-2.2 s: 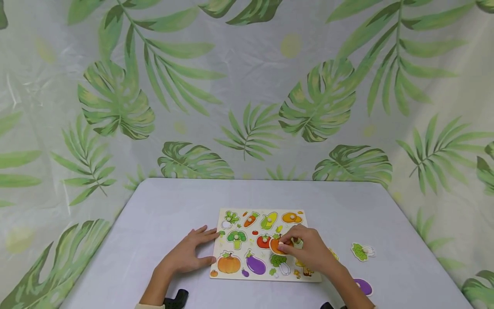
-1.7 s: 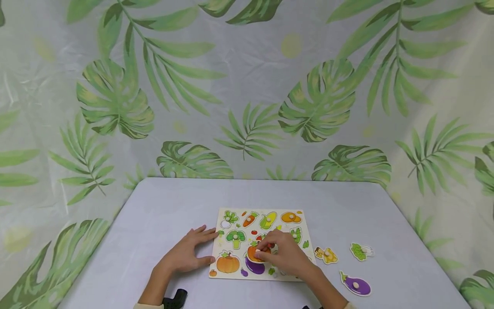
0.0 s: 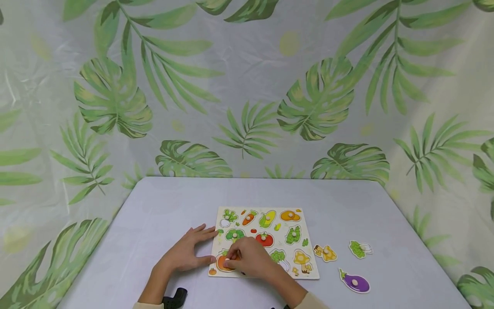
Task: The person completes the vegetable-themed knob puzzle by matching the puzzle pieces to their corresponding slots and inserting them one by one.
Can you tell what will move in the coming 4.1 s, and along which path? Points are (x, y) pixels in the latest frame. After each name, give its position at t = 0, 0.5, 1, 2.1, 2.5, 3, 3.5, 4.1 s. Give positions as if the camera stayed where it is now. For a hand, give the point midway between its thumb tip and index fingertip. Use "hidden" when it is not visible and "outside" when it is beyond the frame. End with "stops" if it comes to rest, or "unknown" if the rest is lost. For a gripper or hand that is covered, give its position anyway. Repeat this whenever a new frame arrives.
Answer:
right hand: (229, 261) (228, 260) (227, 261) (246, 251) (270, 242) (293, 242) (313, 246) (336, 259)

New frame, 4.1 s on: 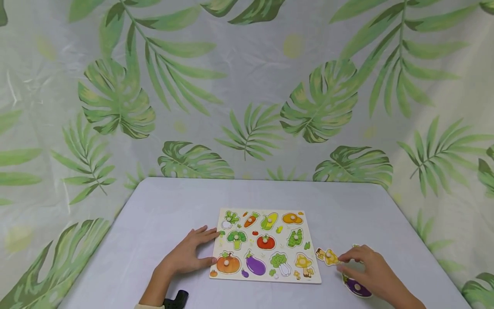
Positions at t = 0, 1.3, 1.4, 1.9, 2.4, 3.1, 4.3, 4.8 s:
purple eggplant puzzle piece: (357, 287) (357, 286) (357, 287) (353, 279) (338, 266) (311, 254) (265, 254) (256, 262)
right hand: (338, 263) (356, 287) (356, 287) (353, 280) (338, 266) (312, 254) (267, 256) (257, 261)

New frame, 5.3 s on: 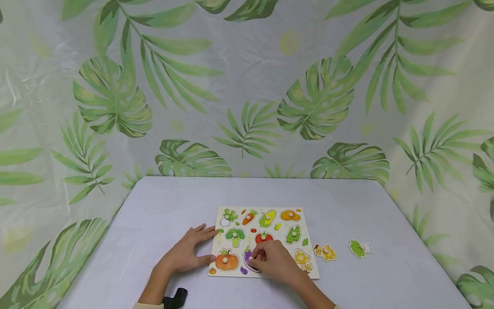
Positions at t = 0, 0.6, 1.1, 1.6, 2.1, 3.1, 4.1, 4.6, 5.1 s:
right hand: (253, 259) (253, 261) (253, 260) (264, 255) (278, 248) (329, 241) (365, 248) stops

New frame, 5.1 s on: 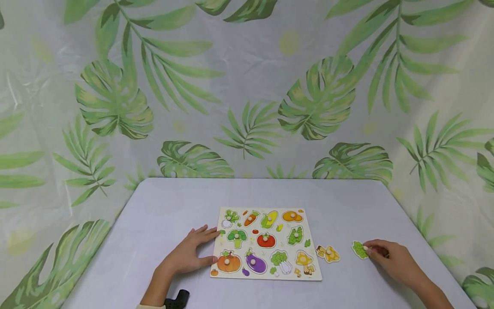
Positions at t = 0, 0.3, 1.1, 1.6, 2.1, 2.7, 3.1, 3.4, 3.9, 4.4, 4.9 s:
green and white cabbage puzzle piece: (364, 250) (363, 250) (357, 244) (348, 242) (334, 240) (316, 243) (307, 244) (301, 245) (293, 252) (286, 258) (282, 260)
right hand: (366, 247) (366, 248) (359, 243) (350, 241) (337, 241) (319, 244) (309, 245) (304, 247) (296, 252) (287, 258) (284, 261)

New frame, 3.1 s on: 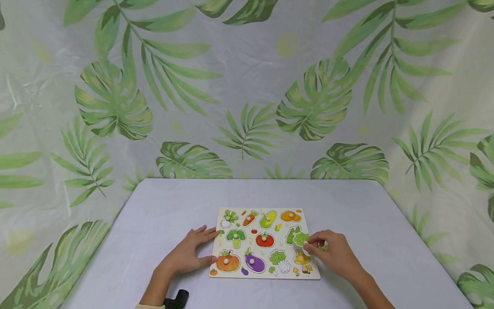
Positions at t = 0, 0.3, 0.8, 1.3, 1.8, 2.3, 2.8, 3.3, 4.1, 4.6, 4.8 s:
green and white cabbage puzzle piece: (305, 243) (300, 244) (291, 251) (284, 257) (280, 259) stops
right hand: (307, 244) (303, 246) (294, 252) (286, 257) (282, 260) (282, 261) (282, 261) (288, 253) (306, 243) (320, 241) (323, 243)

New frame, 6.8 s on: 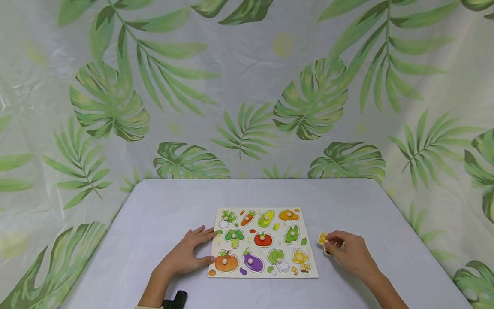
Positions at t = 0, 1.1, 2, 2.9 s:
yellow mushroom puzzle piece: (326, 243) (318, 243) (303, 253) hidden
right hand: (327, 241) (319, 241) (304, 250) unknown

